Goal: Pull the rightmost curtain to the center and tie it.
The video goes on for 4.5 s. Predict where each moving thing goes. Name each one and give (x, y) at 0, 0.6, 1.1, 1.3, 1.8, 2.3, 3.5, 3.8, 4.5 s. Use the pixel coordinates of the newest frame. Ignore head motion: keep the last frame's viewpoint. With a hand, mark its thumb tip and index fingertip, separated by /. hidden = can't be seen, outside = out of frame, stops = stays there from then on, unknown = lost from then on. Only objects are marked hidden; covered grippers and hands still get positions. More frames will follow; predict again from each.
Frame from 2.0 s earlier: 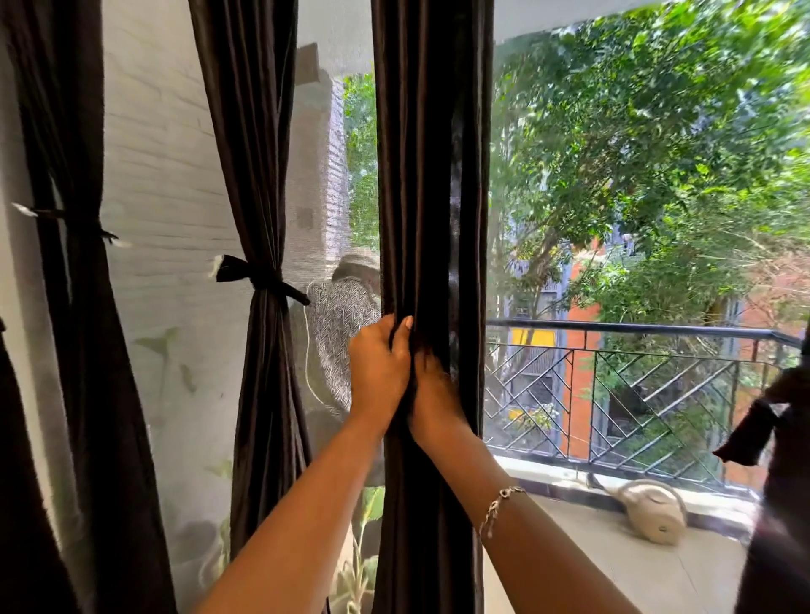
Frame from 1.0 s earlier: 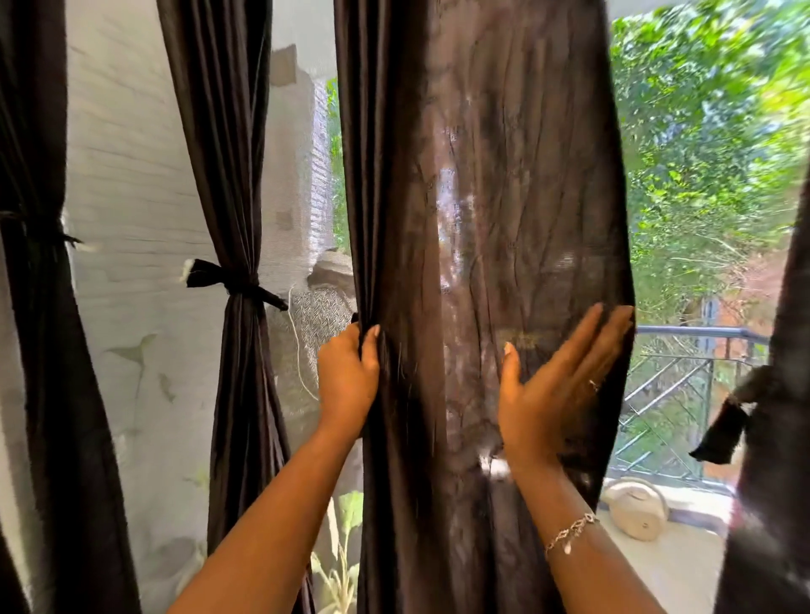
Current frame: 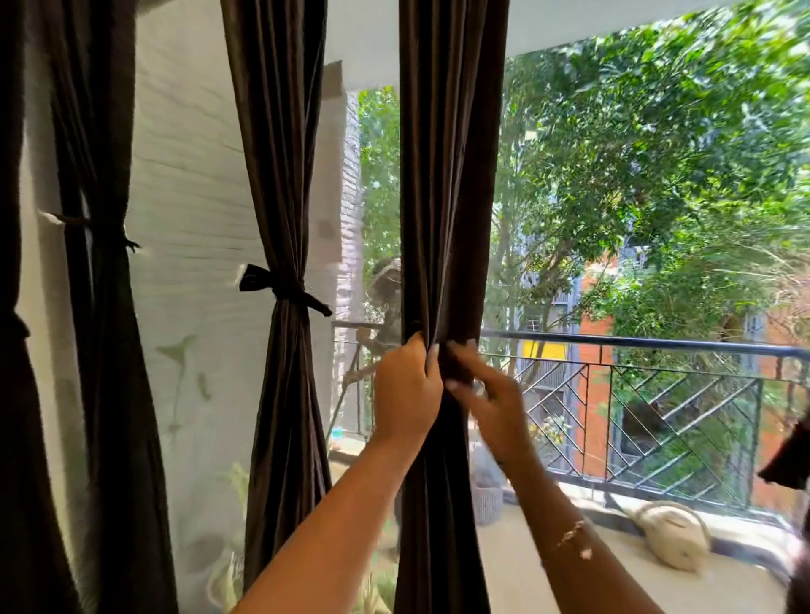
dark brown curtain: (443, 317) (432, 312) (423, 322) (417, 321) (422, 328) (414, 317) (421, 307) (424, 306) (417, 323)
dark brown fabric curtain tie: hidden hidden hidden hidden (369, 427) (450, 364) (432, 361) (433, 346) (413, 305)
left hand: (431, 336)/(426, 347) (393, 341)/(393, 353) (435, 332)/(428, 338) (422, 335)/(414, 341) (418, 350)/(418, 341) (396, 342)/(389, 330) (419, 335)/(426, 346) (424, 344)/(439, 344) (405, 344)/(405, 324)
right hand: (454, 382)/(454, 340) (437, 348)/(430, 330) (421, 386)/(427, 361) (420, 412)/(413, 372) (441, 364)/(414, 338) (424, 347)/(434, 370) (443, 389)/(434, 379) (438, 357)/(441, 363) (390, 286)/(405, 276)

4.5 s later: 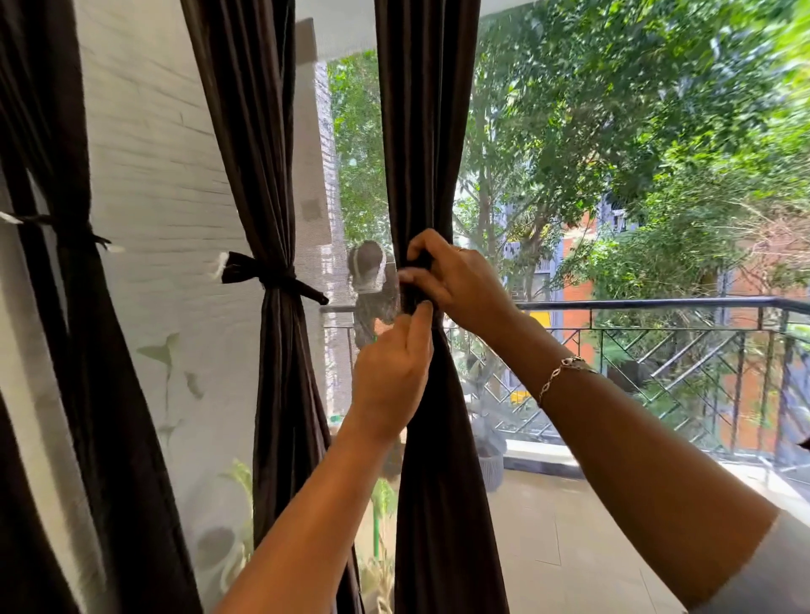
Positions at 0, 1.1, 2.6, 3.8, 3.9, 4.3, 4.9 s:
dark brown curtain: (430, 304) (424, 294) (465, 343) (458, 176) (459, 162) (455, 80) outside
dark brown fabric curtain tie: (418, 285) (433, 327) (458, 316) stops
left hand: (419, 327)/(416, 306) (428, 317)/(430, 341) (481, 459)/(472, 441) (472, 75)/(420, 50) (478, 49)/(431, 16) outside outside
right hand: (398, 265)/(413, 254) (472, 280)/(461, 291) (501, 357)/(486, 370) (475, 53)/(488, 32) (475, 14)/outside outside outside

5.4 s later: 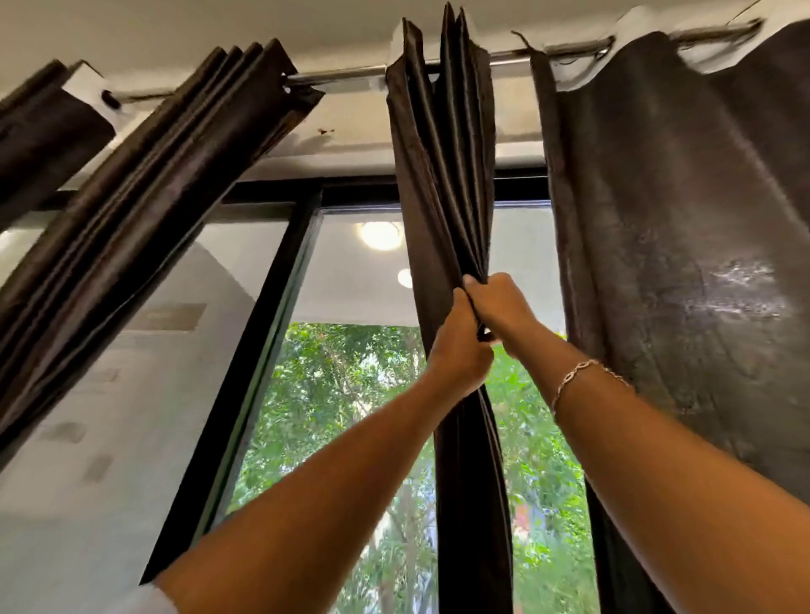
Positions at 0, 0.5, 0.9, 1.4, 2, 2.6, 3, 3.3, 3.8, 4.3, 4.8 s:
dark brown curtain: (468, 367) (427, 422) outside (666, 113) stops
dark brown curtain: (696, 291) (696, 291) (696, 291) (696, 291) (696, 291) (696, 291) (696, 291) (696, 291) (696, 291) outside outside
left hand: (472, 343)/(460, 282) (418, 357)/(424, 313) (389, 457)/(390, 419) outside unknown
right hand: (460, 275)/(467, 291) (422, 303)/(435, 296) (394, 382)/(405, 356) outside unknown

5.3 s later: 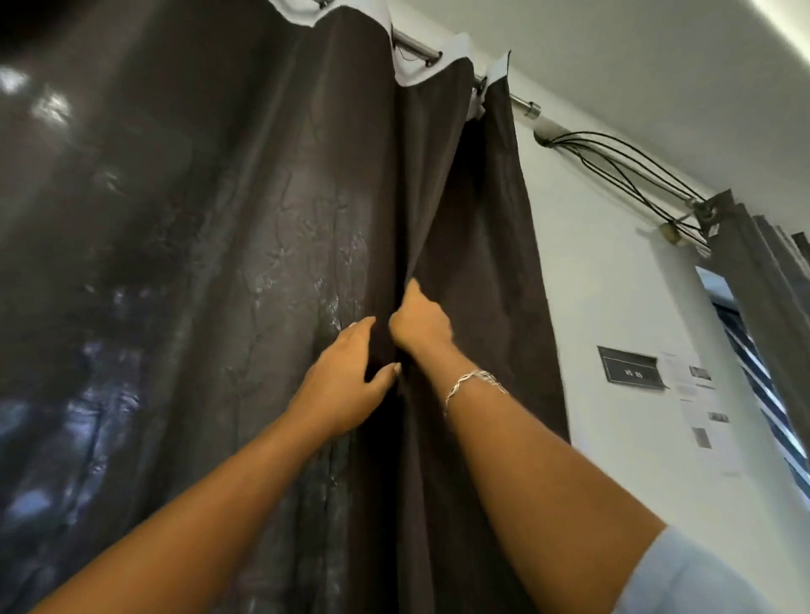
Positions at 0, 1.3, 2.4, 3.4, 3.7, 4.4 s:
dark brown curtain: (291, 342) (54, 288) (223, 297) (152, 326) (158, 334) (216, 340)
left hand: (397, 358)/(374, 306) (200, 265)/(134, 204) (449, 335)/(451, 317) (201, 352)/(130, 327) (190, 351)/(139, 326) (427, 357)/(432, 355)
right hand: (397, 313)/(410, 281) (315, 245)/(338, 254) (439, 275)/(438, 308) (352, 344)/(369, 332) (355, 338)/(379, 329) (388, 290)/(405, 297)

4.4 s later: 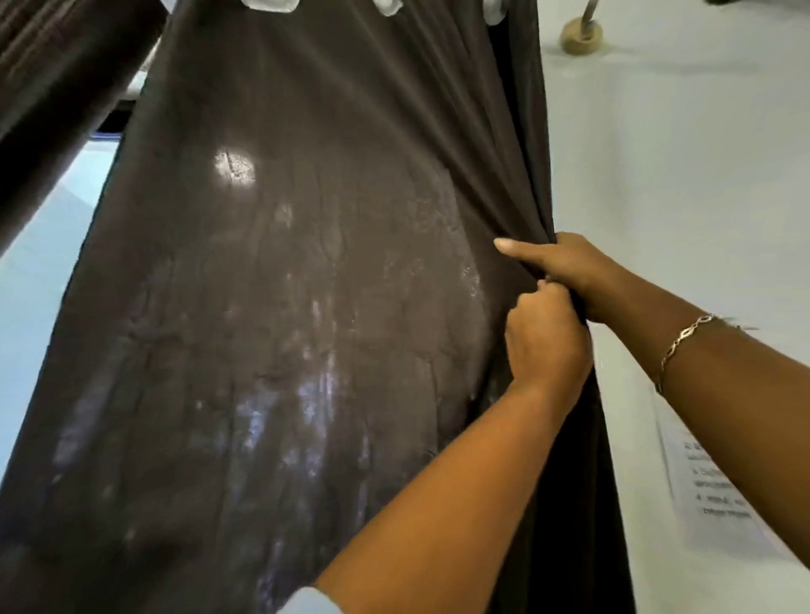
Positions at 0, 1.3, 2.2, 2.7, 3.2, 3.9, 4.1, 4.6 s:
dark brown curtain: (342, 317) (309, 292) (444, 302) (419, 316) (499, 274) (575, 277) (502, 311) (483, 515)
left hand: (552, 307)/(559, 305) (300, 322)/(310, 285) (477, 279)/(462, 265) (331, 307)/(334, 262) (479, 322)/(486, 254) (583, 345)/(592, 272) (492, 373)/(506, 307) (439, 566)/(462, 487)
right hand: (494, 241)/(523, 248) (404, 273)/(427, 268) (517, 265)/(527, 261) (497, 280)/(507, 283) (509, 276)/(504, 264) (588, 285)/(591, 280) (506, 301)/(516, 307) (483, 523)/(500, 478)

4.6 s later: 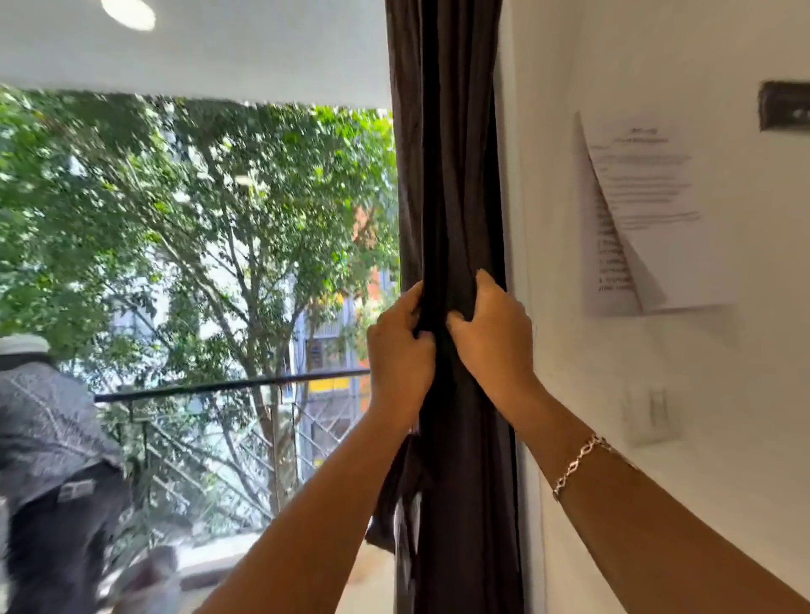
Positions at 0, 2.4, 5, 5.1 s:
dark brown curtain: (453, 304) (558, 432) (538, 418) (560, 419)
left hand: (419, 345)/(433, 285) (448, 478)/(455, 468) (453, 476)/(450, 478) (449, 478)/(445, 477)
right hand: (453, 309)/(465, 275) (474, 577)/(476, 484) (575, 516)/(629, 456) (589, 476)/(691, 448)

